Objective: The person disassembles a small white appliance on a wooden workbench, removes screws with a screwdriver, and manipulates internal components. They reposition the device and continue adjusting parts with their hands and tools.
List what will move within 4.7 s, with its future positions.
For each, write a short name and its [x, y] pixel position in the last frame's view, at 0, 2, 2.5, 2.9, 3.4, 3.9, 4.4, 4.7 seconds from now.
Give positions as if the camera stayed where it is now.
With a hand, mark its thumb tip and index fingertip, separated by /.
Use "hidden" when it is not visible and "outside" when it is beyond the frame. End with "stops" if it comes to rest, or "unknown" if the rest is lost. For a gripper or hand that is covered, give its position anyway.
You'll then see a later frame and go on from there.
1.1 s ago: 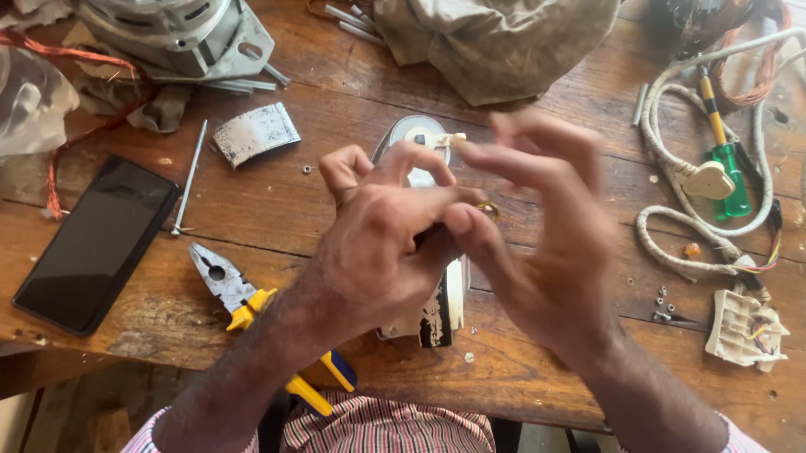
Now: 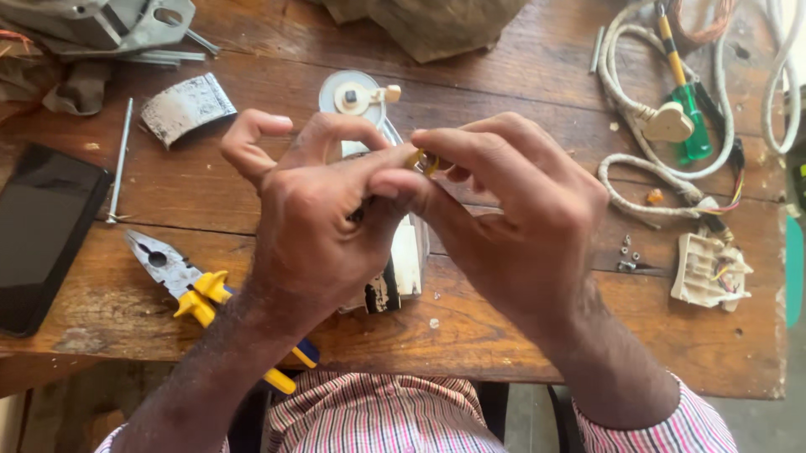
white iron body with worn black handle and chrome skirt: [375, 201] hidden hidden hidden [366, 182] [391, 125] [391, 80] [391, 81]
small translucent yellow screwdriver: [426, 161] hidden hidden hidden [485, 155] [470, 131] [508, 207] [506, 229]

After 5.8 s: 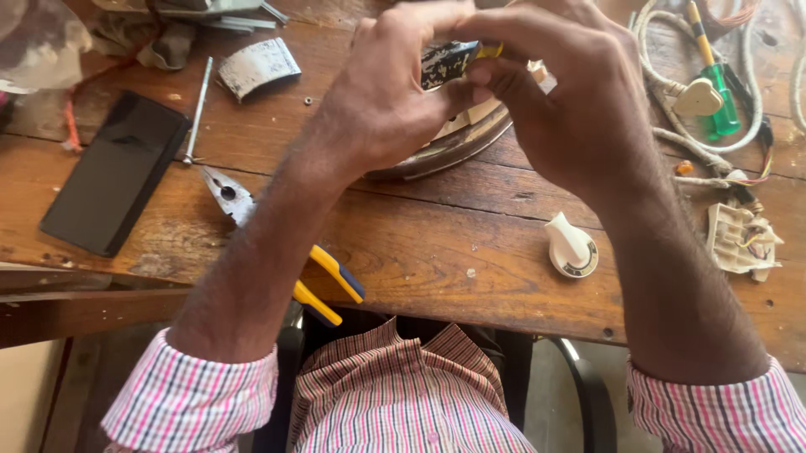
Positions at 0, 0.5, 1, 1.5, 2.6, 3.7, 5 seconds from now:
white iron body with worn black handle and chrome skirt: [451, 101] [452, 105] [452, 103] [450, 102] [451, 103] [458, 96] [452, 76]
small translucent yellow screwdriver: [486, 53] [474, 70] [493, 51] [490, 57] [483, 51] [525, 71] [478, 81]
left hand: [492, 85]/[484, 56] [500, 91]/[485, 62] [501, 91]/[484, 77] [505, 92]/[474, 54] [493, 96]/[462, 70] [445, 99]/[475, 41] [435, 104]/[471, 53]
right hand: [485, 67]/[472, 34] [474, 52]/[469, 33] [482, 66]/[483, 30] [468, 62]/[479, 31] [462, 63]/[482, 18] [539, 64]/[568, 24] [490, 108]/[492, 61]

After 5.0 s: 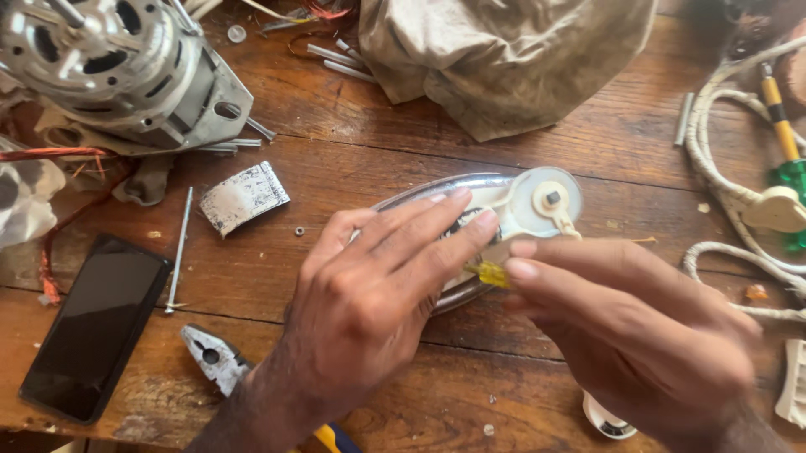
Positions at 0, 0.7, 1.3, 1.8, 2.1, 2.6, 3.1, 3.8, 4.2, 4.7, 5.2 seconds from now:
white iron body with worn black handle and chrome skirt: [463, 237] [463, 256] [461, 261] [452, 250] [448, 245] [453, 256] [447, 261] [453, 252] [450, 262] [451, 257] [450, 266]
small translucent yellow screwdriver: [497, 274] [496, 293] hidden hidden hidden [497, 275] [501, 261] [510, 272] [497, 276] [501, 277] [514, 275]
left hand: [444, 265]/[487, 214] [501, 273]/[488, 217] [501, 258]/[495, 183] unknown
right hand: [513, 303]/[515, 261] [504, 273]/[501, 238] [495, 264]/[483, 229] unknown

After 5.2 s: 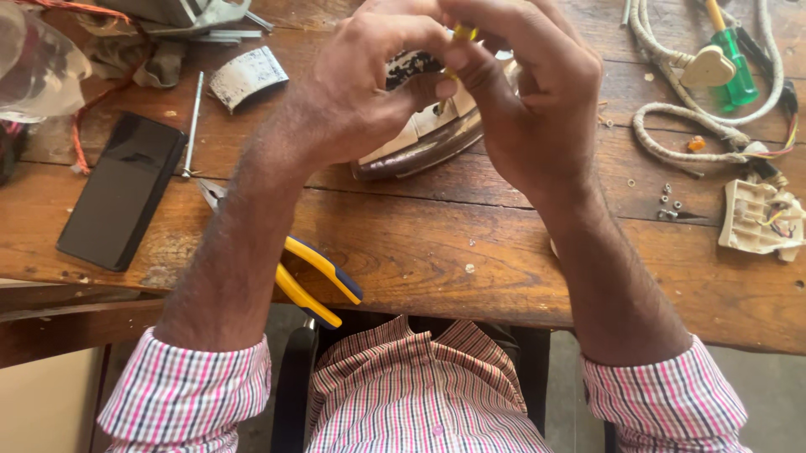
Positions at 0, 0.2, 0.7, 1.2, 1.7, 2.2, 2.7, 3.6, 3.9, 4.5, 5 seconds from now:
white iron body with worn black handle and chrome skirt: [423, 98] [424, 100] [425, 95] [424, 94] [424, 94] [429, 94] [429, 94] [441, 89] [438, 91] [440, 87] [442, 65]
small translucent yellow screwdriver: [462, 40] [469, 49] [477, 39] [477, 37] [478, 37] [494, 42] [595, 81] [619, 130] [620, 123] [604, 129] [604, 129]
dark metal screw: hidden hidden hidden hidden hidden hidden [482, 135] [523, 170] stops
left hand: [461, 90]/[455, 71] [461, 87]/[448, 67] [472, 92]/[459, 56] [471, 91]/[458, 56] [470, 91]/[458, 58] [447, 60]/[443, 1] [490, 150]/[481, 146] [466, 73]/[447, 15] [465, 75]/[446, 24] [467, 70]/[448, 20] [474, 41]/outside
right hand: [438, 57]/[447, 17] [436, 64]/[454, 18] [450, 48]/[464, 13] [451, 47]/[465, 8] [454, 50]/[467, 7] [488, 28]/outside [609, 75]/[644, 28] [589, 129]/[604, 95] [596, 126]/[614, 100] [600, 120]/[618, 98] [602, 120]/[620, 97]

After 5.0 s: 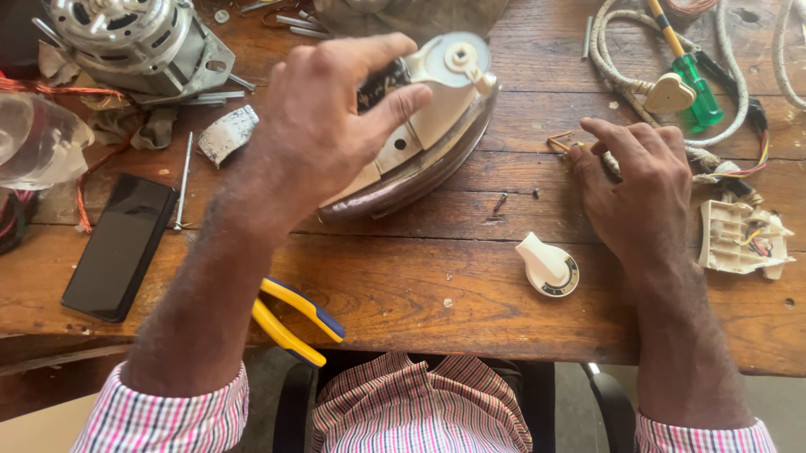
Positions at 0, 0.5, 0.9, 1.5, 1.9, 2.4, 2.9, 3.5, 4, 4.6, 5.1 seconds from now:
white iron body with worn black handle and chrome skirt: [401, 120] [332, 70] [263, 62] [234, 25] [238, 51] [235, 49] [200, 40] [197, 45] [203, 38] [193, 59] [189, 68]
dark metal screw: hidden [334, 208] [334, 208] [334, 208] [334, 208] [334, 208] [334, 208] [339, 216] [453, 234] hidden hidden
left hand: [426, 99]/[411, 47] [339, 2]/[288, 43] outside/[171, 75] [252, 23]/[223, 5] [244, 40]/[224, 25] [232, 50]/[218, 32] [206, 33]/[197, 7] [209, 27]/[190, 13] [193, 26]/outside [172, 48]/outside [155, 77]/[110, 4]
right hand: [574, 152]/[588, 130] [582, 153]/[593, 120] [591, 145]/[598, 124] [616, 159]/[628, 140] [612, 198]/[619, 186] [532, 228]/[542, 210] [351, 236]/[350, 205] [342, 232]/[352, 226] [457, 243]/[460, 226] [437, 203]/[431, 167] [506, 176]/[501, 163]

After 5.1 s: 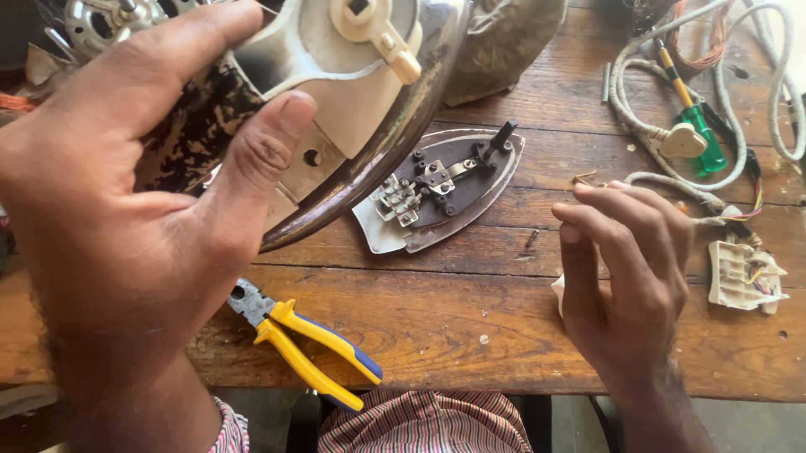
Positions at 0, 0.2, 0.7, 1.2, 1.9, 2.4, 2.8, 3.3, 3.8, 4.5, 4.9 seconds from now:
white iron body with worn black handle and chrome skirt: [290, 120] [293, 123] [309, 128] [408, 142] [468, 158] [459, 166] [456, 169] [460, 165] [455, 146] [450, 154] [449, 161]
left hand: [271, 136]/[236, 59] [277, 137]/[242, 58] [302, 126]/[261, 42] [435, 134]/[405, 47] [512, 134]/[491, 77] [500, 146]/[481, 98] [494, 149]/[473, 106] [495, 157]/[474, 115] [486, 177]/[488, 138] [472, 187]/[472, 141] [470, 193]/[467, 143]
right hand: [564, 225]/[562, 213] [514, 231]/[508, 215] [569, 225]/[575, 206] [680, 178]/[675, 168] [684, 184]/[678, 176] [679, 185]/[672, 179] [677, 185]/[669, 179] [657, 175]/[659, 160] [567, 172]/[559, 143] [569, 201]/[561, 167] [566, 173]/[571, 147]

